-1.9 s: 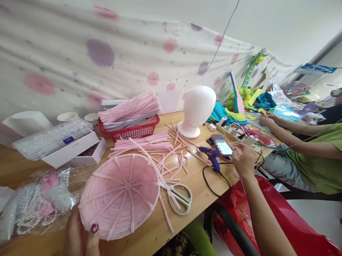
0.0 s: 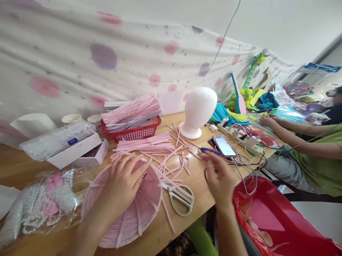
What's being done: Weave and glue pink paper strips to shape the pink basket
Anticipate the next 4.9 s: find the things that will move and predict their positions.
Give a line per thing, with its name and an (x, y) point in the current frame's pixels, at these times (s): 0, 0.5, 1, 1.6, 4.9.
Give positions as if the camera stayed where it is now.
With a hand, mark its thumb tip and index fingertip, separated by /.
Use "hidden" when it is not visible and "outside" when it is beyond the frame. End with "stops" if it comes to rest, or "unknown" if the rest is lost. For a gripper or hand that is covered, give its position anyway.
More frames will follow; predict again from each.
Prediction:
right hand: (205, 162)/(202, 155) (230, 155)/(227, 151) unknown

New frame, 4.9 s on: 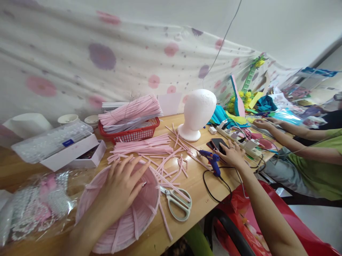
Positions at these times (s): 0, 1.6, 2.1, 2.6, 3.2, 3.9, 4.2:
pink woven basket: (120, 205) (119, 206) (119, 207) (120, 204) (120, 216) stops
left hand: (140, 178)/(148, 164) (139, 180)/(148, 164) (139, 179)/(148, 164) (140, 179)/(148, 164) (130, 180)/(135, 158) (125, 168)/(124, 173) (123, 171)/(125, 172)

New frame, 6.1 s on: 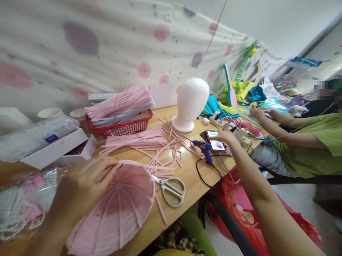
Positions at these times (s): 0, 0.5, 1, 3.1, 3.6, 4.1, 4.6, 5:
pink woven basket: (115, 208) (116, 207) (116, 208) (116, 212) (116, 212) (112, 219) (115, 224) (126, 224)
left hand: (116, 165)/(118, 165) (117, 165)/(119, 165) (116, 166)/(118, 166) (115, 169)/(117, 168) (115, 168)/(115, 169) (111, 174)/(116, 172) (113, 180)/(119, 174) (129, 190)/(137, 187)
right hand: (206, 138)/(216, 131) (207, 139)/(216, 132) (206, 140)/(217, 133) (217, 135)/(223, 137) unknown

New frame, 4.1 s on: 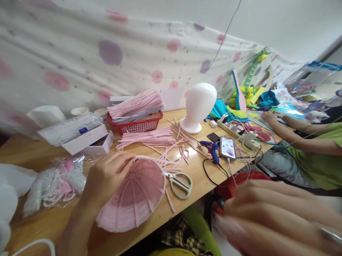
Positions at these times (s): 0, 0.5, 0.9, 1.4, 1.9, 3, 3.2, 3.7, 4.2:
pink woven basket: (133, 193) (136, 196) (145, 196) (141, 189) (142, 189) (143, 191) (142, 191) (143, 189) (138, 188)
left hand: (132, 159)/(135, 158) (135, 163)/(138, 159) (148, 170)/(154, 169) (128, 169)/(130, 170) (125, 169)/(122, 175) (122, 175)/(121, 181) (122, 177)/(122, 183) (122, 176)/(124, 174) (121, 169)/(119, 162)
right hand: (220, 155)/(225, 163) (233, 168)/(230, 172) (161, 175)/(153, 168) (159, 165)/(154, 165) (159, 165)/(156, 166) (164, 169)/(164, 170) (163, 168)/(163, 171) (165, 167)/(165, 169) (165, 168)/(164, 168)

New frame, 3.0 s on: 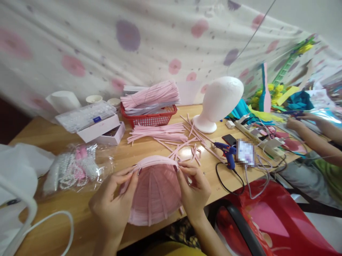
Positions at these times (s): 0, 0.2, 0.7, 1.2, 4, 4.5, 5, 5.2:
left hand: (134, 171)/(133, 177) (134, 173)/(134, 180) (134, 172)/(137, 171) (134, 165)/(134, 158) (151, 160)/(157, 155) stops
right hand: (177, 170)/(178, 171) (176, 169)/(177, 172) (178, 168)/(179, 171) (178, 168)/(179, 169) (257, 151)/(258, 155) (267, 156)/(257, 162) (269, 155)/(260, 158) (252, 149)/(255, 150)

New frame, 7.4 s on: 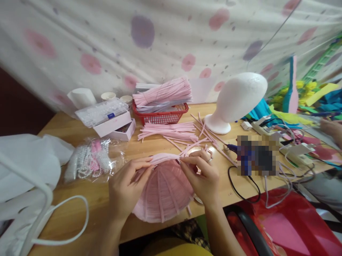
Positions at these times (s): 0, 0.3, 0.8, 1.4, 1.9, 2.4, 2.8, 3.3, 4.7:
left hand: (148, 166)/(150, 166) (146, 165)/(141, 173) (145, 164)/(142, 152) (143, 164)/(139, 167) (142, 166)/(141, 168) (146, 161)/(144, 165) (147, 160)/(143, 166) (143, 165)/(149, 164) (147, 160)/(157, 146)

